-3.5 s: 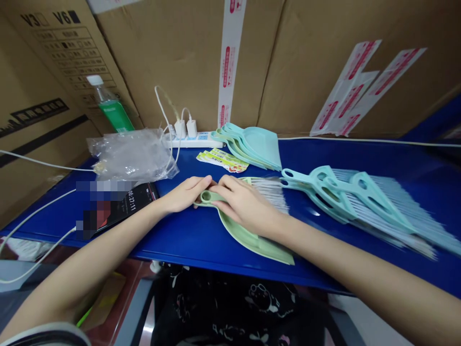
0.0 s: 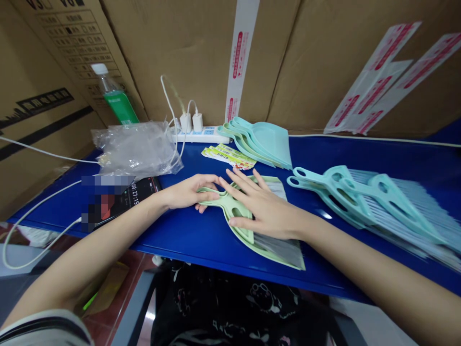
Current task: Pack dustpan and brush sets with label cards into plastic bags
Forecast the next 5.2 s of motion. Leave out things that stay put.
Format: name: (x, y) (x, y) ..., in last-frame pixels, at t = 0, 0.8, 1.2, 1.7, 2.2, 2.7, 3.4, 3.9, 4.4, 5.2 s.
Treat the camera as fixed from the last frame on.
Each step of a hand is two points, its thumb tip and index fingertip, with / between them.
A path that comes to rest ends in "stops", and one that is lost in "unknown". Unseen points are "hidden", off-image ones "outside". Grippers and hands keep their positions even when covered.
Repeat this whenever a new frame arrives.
green dustpan and brush set: (254, 219) (251, 220) (252, 225) (255, 225) (254, 225) (246, 212) (247, 212) (247, 211) (247, 211) (247, 218)
yellow-green label card: (231, 157) (231, 157) (231, 157) (232, 157) (242, 158) (282, 185) (280, 222) (276, 217) (276, 217) (275, 224)
left hand: (224, 198)/(227, 192) (219, 203)/(223, 199) (220, 206)/(225, 203) (224, 209)/(226, 206) (223, 207)/(228, 205) (218, 199)/(221, 196) (217, 198)/(220, 197) (218, 198)/(221, 196) (216, 199)/(221, 197) (219, 202)/(224, 202)
right hand: (223, 226)/(213, 181) (248, 178)/(236, 168) (253, 169)/(241, 169) (251, 167)/(247, 172) (259, 167)/(254, 171) (268, 199)/(275, 208) (266, 229)/(243, 184) (260, 226)/(247, 181) (259, 223)/(248, 181) (255, 175)/(252, 183)

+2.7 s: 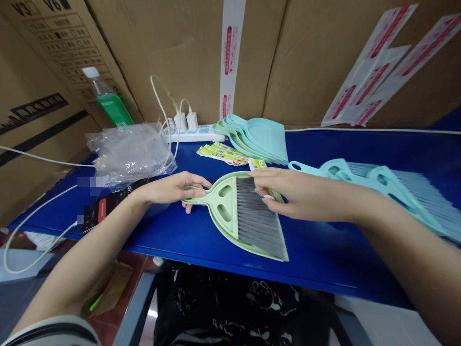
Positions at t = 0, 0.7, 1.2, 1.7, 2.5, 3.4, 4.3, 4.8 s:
green dustpan and brush set: (241, 210) (241, 210) (241, 210) (241, 210) (242, 216) (243, 217) (245, 220) (248, 210)
yellow-green label card: (265, 183) (266, 220) (265, 215) (265, 215) (266, 222) (266, 222) (273, 225) (278, 218)
left hand: (211, 198)/(216, 195) (210, 197)/(214, 196) (211, 198)/(216, 195) (210, 198)/(215, 196) (212, 202)/(218, 201) (212, 202)/(218, 201) (160, 164)/(159, 162) (152, 166)/(159, 162)
right hand: (262, 197)/(269, 205) (260, 227)/(237, 182) (254, 224)/(243, 178) (254, 221)/(243, 179) (250, 172)/(247, 181) (253, 177)/(251, 185) (255, 169)/(262, 182) (261, 161)/(269, 173)

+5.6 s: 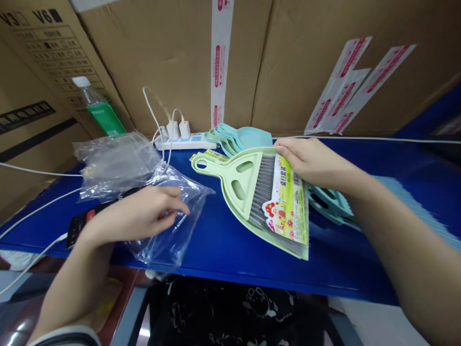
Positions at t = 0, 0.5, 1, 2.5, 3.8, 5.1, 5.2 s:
green dustpan and brush set: (255, 194) (259, 214) (256, 226) (246, 216) (246, 214) (239, 213) (239, 213)
yellow-green label card: (287, 202) (290, 220) (287, 231) (274, 222) (275, 218) (265, 219) (265, 219)
clear plastic bag: (169, 214) (177, 213) (183, 205) (185, 206) (193, 206) (202, 208) (202, 208)
left hand: (176, 211)/(189, 221) (185, 194)/(190, 197) (193, 193)/(200, 195) (167, 179)/(167, 181) (205, 220)/(216, 184) (177, 184)/(187, 174) (179, 184)/(190, 175)
right hand: (273, 150)/(281, 162) (262, 164)/(274, 177) (260, 172)/(273, 185) (258, 170)/(266, 183) (256, 169)/(264, 182) (248, 173)/(254, 183) (249, 172)/(251, 181)

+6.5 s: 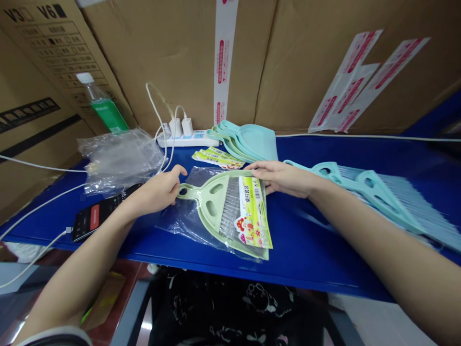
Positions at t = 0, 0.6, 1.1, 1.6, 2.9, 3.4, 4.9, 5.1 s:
green dustpan and brush set: (229, 208) (228, 204) (215, 201) (218, 212) (234, 206) (239, 206) (237, 199) (237, 198)
yellow-green label card: (253, 212) (251, 206) (239, 205) (236, 223) (236, 226) (243, 227) (239, 220) (239, 220)
clear plastic bag: (212, 210) (216, 208) (228, 209) (227, 223) (238, 224) (243, 223) (238, 213) (238, 213)
left hand: (176, 185)/(187, 178) (176, 183)/(183, 183) (170, 179)/(174, 186) (177, 174)/(178, 171) (199, 184)/(198, 184) (216, 258)/(212, 226) (220, 222)/(211, 221) (218, 221)/(211, 221)
right hand: (246, 171)/(241, 174) (250, 176)/(242, 168) (255, 184)/(245, 175) (263, 198)/(264, 195) (263, 193)/(254, 184) (256, 178)/(256, 182) stops

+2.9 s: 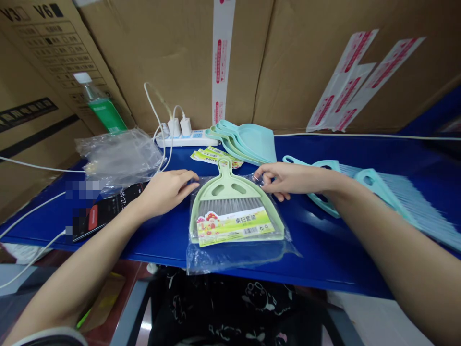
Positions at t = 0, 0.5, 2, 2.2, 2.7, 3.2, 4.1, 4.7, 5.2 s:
yellow-green label card: (235, 225) (241, 225) (238, 219) (238, 219) (237, 214) (237, 215) (236, 213) (235, 209) (234, 207)
clear plastic bag: (236, 223) (242, 222) (237, 212) stops
left hand: (197, 184)/(197, 184) (214, 257)/(211, 225) (218, 221)/(210, 221) (217, 220)/(210, 221) (220, 219)/(210, 219) (216, 219)/(208, 224) (217, 216)/(209, 220) stops
right hand: (261, 192)/(252, 184) (254, 178)/(254, 182) (256, 180)/(254, 183) (255, 181)/(255, 185) (245, 187)/(252, 184) (244, 192)/(252, 184) (240, 194)/(252, 184) stops

